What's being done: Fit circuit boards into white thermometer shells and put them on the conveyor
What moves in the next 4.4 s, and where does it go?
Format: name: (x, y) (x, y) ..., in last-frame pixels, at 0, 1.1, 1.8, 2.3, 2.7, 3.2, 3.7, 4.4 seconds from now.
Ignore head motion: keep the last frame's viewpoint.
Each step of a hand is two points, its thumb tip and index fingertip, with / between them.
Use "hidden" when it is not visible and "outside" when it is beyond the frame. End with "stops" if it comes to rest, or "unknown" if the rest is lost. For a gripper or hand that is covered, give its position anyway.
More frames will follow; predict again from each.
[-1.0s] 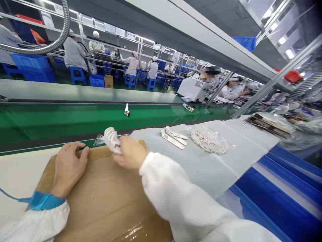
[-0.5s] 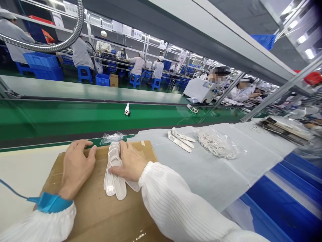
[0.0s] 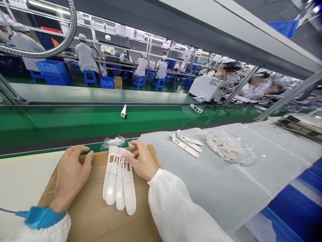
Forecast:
white thermometer shell cover: (129, 187) (128, 185) (128, 185) (128, 185) (128, 185) (126, 179) (110, 153) (117, 151)
thermometer body with green circuit board: (124, 112) (113, 111) (106, 159) (91, 150) (68, 152) (83, 150) (90, 149) (81, 149)
left hand: (91, 151)/(89, 151) (112, 116)/(108, 113) (105, 149)/(114, 146) (98, 154)/(101, 149) (86, 149)/(91, 151) (97, 149)/(101, 147) (107, 151)/(107, 152) (107, 155)/(101, 149)
right hand: (124, 154)/(130, 144) (137, 141)/(138, 143) (113, 152)/(123, 137) (108, 147)/(113, 150) (123, 140)/(125, 140) (125, 153)/(134, 158) (115, 147)/(119, 136) (121, 152)/(123, 141)

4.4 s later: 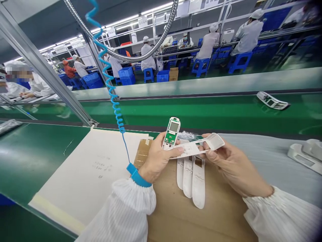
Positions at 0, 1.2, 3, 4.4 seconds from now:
white thermometer shell cover: (196, 147) (211, 153) (146, 110) (96, 115)
thermometer body with green circuit board: (171, 136) (228, 159) (147, 112) (96, 116)
thermometer body with green circuit board: (272, 101) (272, 101) (272, 101) (191, 103)
left hand: (189, 148)/(178, 141) (208, 162)/(199, 151) (154, 121)/(152, 119) (173, 146)/(176, 146)
right hand: (204, 149)/(201, 137) (223, 134)/(214, 143) (204, 148)/(209, 141) (204, 108)/(202, 107)

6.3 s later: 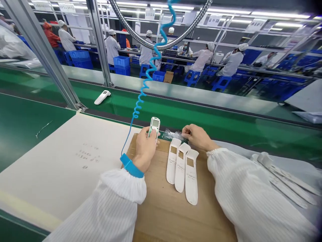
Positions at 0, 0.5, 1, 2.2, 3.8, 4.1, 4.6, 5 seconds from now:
white thermometer shell cover: (191, 177) (200, 177) (190, 143) (211, 152) (147, 104) (154, 105) stops
white thermometer shell cover: (180, 168) (180, 168) (180, 168) (180, 168) (183, 168) (191, 167) stops
thermometer body with green circuit board: (153, 132) (165, 132) hidden (225, 156) (148, 106) (153, 106) stops
left hand: (155, 129)/(156, 129) (176, 136)/(171, 132) unknown
right hand: (185, 132)/(186, 134) (202, 152)/(201, 159) (194, 145)/(191, 135) (216, 138)/(207, 143) (178, 158)/(189, 140) (186, 155)/(193, 140) (192, 151)/(195, 144) (197, 155)/(197, 145)

